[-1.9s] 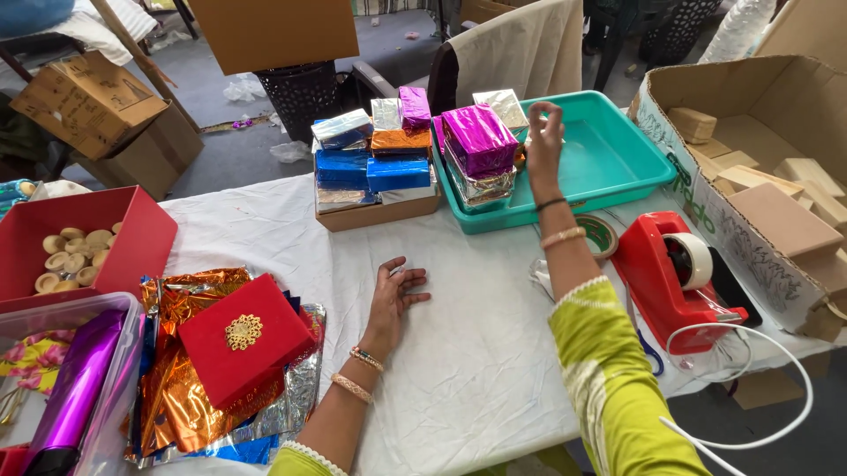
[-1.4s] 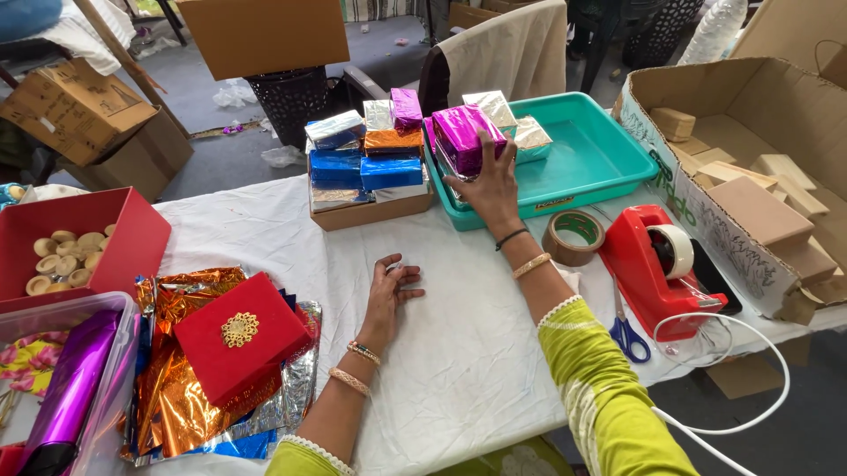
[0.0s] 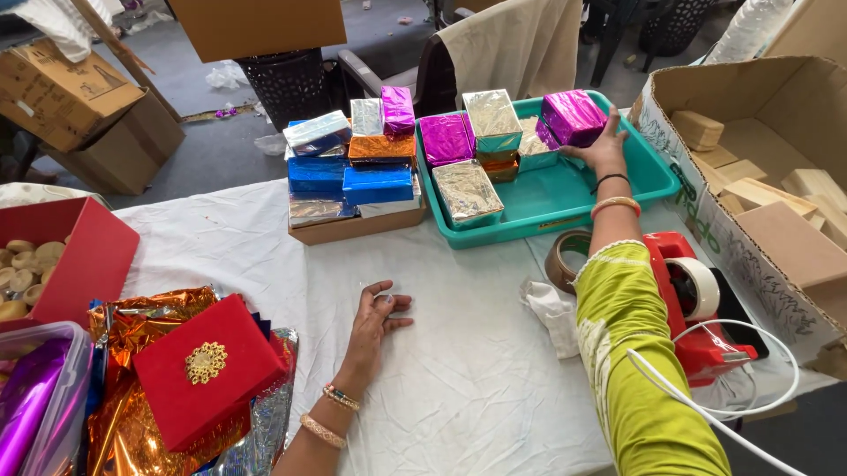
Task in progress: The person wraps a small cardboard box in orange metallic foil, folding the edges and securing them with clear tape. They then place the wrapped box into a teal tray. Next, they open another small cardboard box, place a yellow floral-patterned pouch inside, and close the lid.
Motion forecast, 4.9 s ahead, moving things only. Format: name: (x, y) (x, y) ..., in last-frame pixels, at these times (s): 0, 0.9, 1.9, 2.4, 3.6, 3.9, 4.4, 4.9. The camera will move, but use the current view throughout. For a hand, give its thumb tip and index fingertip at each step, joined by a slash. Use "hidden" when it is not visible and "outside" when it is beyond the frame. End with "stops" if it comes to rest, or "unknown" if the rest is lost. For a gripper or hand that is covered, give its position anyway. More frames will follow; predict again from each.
large magenta foil-wrapped box: (572, 118) (569, 124) (569, 124) (569, 124) (569, 124) (569, 124) (572, 116) (569, 136)
flat silver foil-wrapped box: (466, 190) (453, 190) (510, 178) (499, 189) (505, 203) stops
large silver foil-wrapped box: (492, 119) (492, 119) (492, 119) (492, 119) (526, 102) (534, 123) (528, 142) (528, 142)
right hand: (560, 150)/(616, 106) (441, 209)/(470, 167) (507, 191)/(532, 160) (492, 209)/(511, 180) (512, 119)/(548, 97) (523, 140)/(555, 115) (555, 121)/(572, 121) (609, 112)/(606, 110)

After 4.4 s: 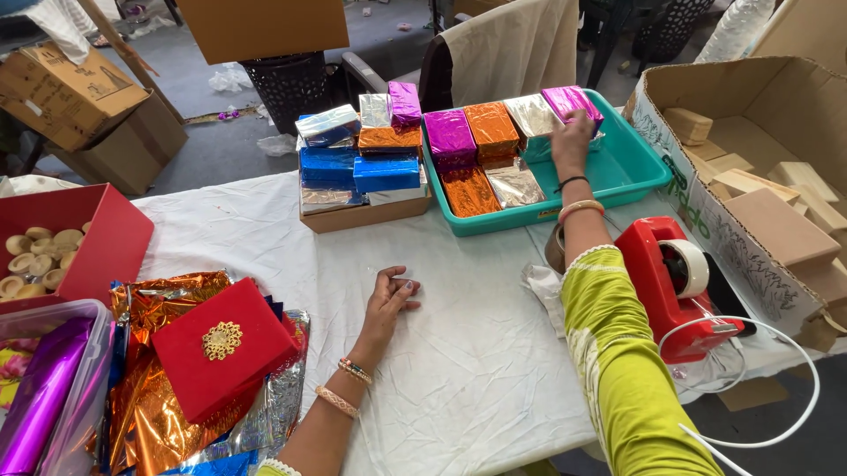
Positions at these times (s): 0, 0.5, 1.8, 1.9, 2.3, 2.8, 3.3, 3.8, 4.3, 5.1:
large magenta foil-wrapped box: (572, 108) (574, 128) stops
brown box with hinged lid: (781, 229) (781, 229) (781, 229) (781, 229) (752, 231) (756, 233) (517, 262) (430, 307) (417, 302) (406, 294)
left hand: (406, 284)/(406, 269) (404, 285)/(403, 269) (426, 329)/(428, 308) (425, 332)/(427, 310) (423, 333)/(425, 312) (423, 332)/(425, 311) (429, 331)/(411, 278) (429, 328)/(395, 267) (413, 328)/(383, 261) (408, 322)/(377, 265)
right hand: (554, 116)/(571, 116) (605, 106)/(603, 105) (799, 186)/(808, 183) (813, 164)/(831, 159) (724, 230)/(770, 223) (728, 235)/(775, 215) (512, 250)/(523, 201) (428, 302)/(420, 273) (429, 328)/(411, 269) (421, 329)/(398, 267)

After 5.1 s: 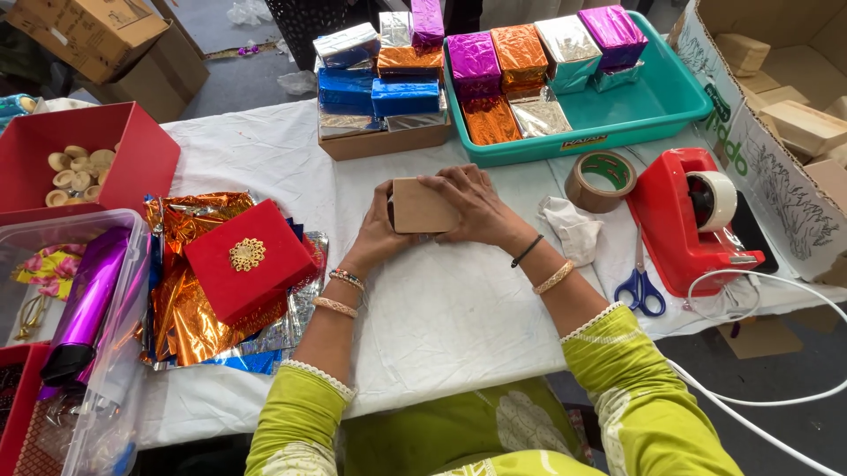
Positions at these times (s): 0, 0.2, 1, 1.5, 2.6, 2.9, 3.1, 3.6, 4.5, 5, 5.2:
brown box with hinged lid: (426, 206) (433, 203) (423, 197) (409, 195) (417, 198) (416, 197) (418, 197) (417, 195) (416, 199) (423, 202) (425, 190)
brown tape roll: (601, 180) (601, 180) (601, 180) (601, 180) (639, 87) (701, 62) (768, 37) (762, 56) (773, 88) stops
white wiping cloth: (572, 227) (572, 227) (572, 227) (572, 227) (572, 227) (572, 227) (572, 227) (572, 227) (421, 173) (405, 164) (391, 188)
left hand: (427, 236)/(398, 181) (418, 231)/(400, 184) (430, 221)/(419, 171) (382, 193)/(358, 159) (386, 197)/(372, 167) (385, 196)/(371, 168) (386, 194)/(373, 165) (384, 192)/(370, 164) (390, 193)/(382, 165) (388, 184)/(384, 166) (383, 185)/(382, 168)
right hand: (440, 243)/(420, 178) (432, 223)/(435, 159) (458, 169)/(430, 164) (452, 173)/(427, 171) (623, 105)/(628, 82) (690, 72)/(706, 50) (758, 47)/(789, 21) (753, 66)/(758, 45) (428, 207)/(420, 194) (400, 179)/(402, 161) (398, 214)/(387, 193)

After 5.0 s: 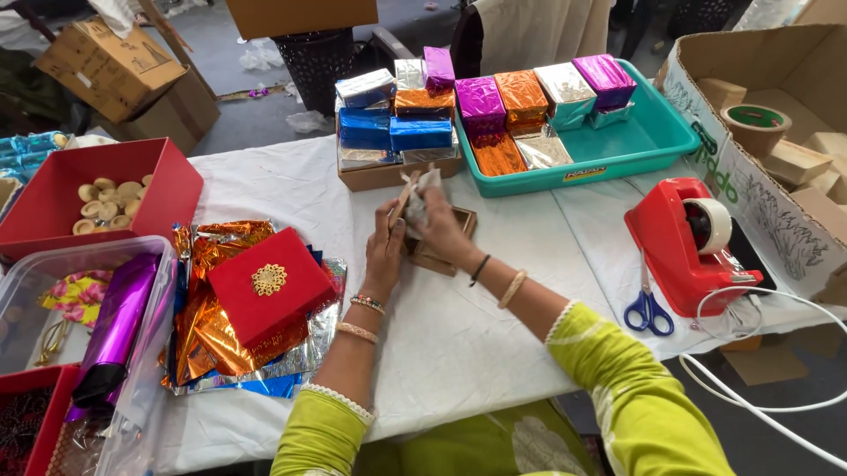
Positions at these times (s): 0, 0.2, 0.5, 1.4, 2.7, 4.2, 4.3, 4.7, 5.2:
brown box with hinged lid: (431, 234) (433, 223) (432, 237) (433, 235) (443, 247) (451, 244) stops
white wiping cloth: (420, 198) (407, 220) (440, 197) (480, 207) (497, 227) (542, 238) stops
yellow floral pouch: (77, 295) (77, 295) (77, 295) (77, 295) (77, 295) (93, 313) (86, 298) (88, 283) (53, 282)
left hand: (400, 217)/(395, 200) (395, 217)/(393, 202) (404, 221)/(396, 203) (403, 223)/(393, 203) (416, 228)/(404, 216) (77, 300)/(81, 289) (111, 298)/(106, 290) (110, 276)/(88, 285) (48, 280)/(7, 273)
right hand: (410, 213)/(411, 196) (408, 246)/(398, 226) (445, 204)/(438, 191) (496, 221)/(492, 209) (490, 238)/(490, 223) (470, 230)/(464, 221) stops

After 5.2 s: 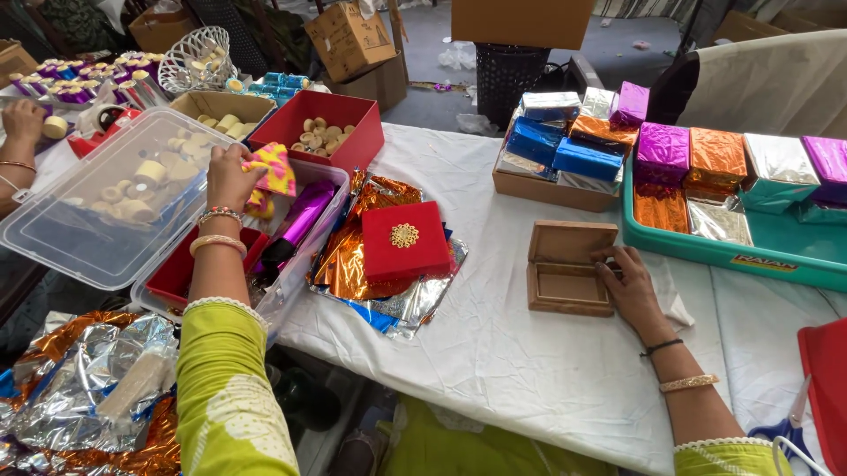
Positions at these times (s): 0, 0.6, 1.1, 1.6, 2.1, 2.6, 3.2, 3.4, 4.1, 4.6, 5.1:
brown box with hinged lid: (572, 270) (573, 271) (587, 268) (591, 269) (579, 273) stops
yellow floral pouch: (269, 175) (261, 188) (520, 179) (574, 270) (564, 268) (565, 273) (556, 267) (559, 269) (556, 269) (553, 270) (542, 284)
dark cord necklace: hidden hidden hidden hidden hidden hidden (190, 244) (184, 233) (165, 173) (460, 193) (582, 277)
left hand: (266, 172)/(248, 158) (223, 141)/(232, 137) (475, 173)/(492, 157) (548, 266)/(555, 254) (371, 217)/(368, 217) (223, 274)/(213, 259) (173, 221)/(167, 219) (168, 207)/(164, 208) (146, 133)/(146, 143) (448, 144)/(452, 143) (598, 268)/(601, 265)
right hand: (597, 265)/(593, 255) (596, 264)/(593, 254) (620, 254)/(601, 252) (592, 269)/(593, 252) (609, 253)/(603, 245) (616, 267)/(617, 254) (605, 260)/(612, 250) (606, 261)/(613, 252) (606, 270)/(606, 260) (625, 259)/(605, 258) (567, 294)/(569, 276)

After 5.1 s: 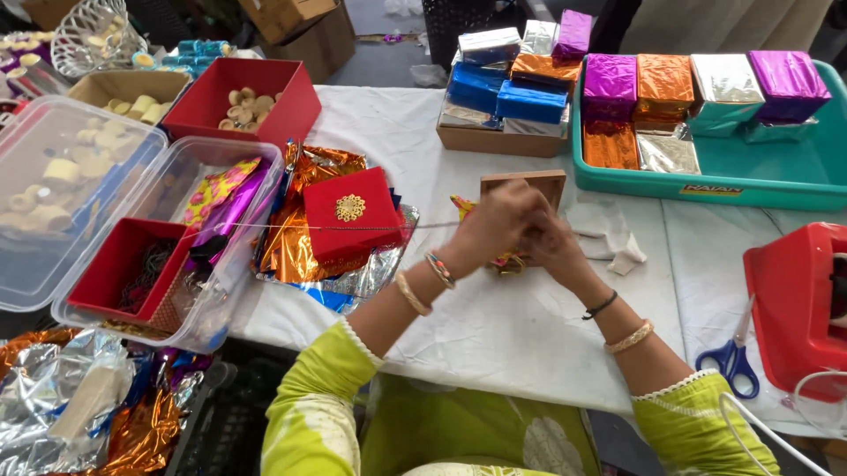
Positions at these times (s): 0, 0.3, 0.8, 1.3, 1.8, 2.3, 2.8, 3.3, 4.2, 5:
dark cord necklace: (527, 222) (518, 219) (508, 237) (519, 233) (512, 237) stops
dark cord necklace: hidden hidden (381, 257) (264, 194) (35, 217) (158, 269) (150, 271) (119, 267) (38, 227) (455, 182)
left hand: (538, 212)/(540, 208) (506, 228)/(511, 210) (318, 279)/(313, 257) (190, 159)/(203, 173) outside (155, 294)/(162, 278) (153, 303)/(151, 277) (90, 249)/(90, 253) outside/(4, 182) (447, 161)/(457, 150)
right hand: (517, 241)/(517, 223) (527, 222)/(520, 222) (529, 214)/(526, 219) (532, 215)/(527, 218) (527, 214)/(522, 220) stops

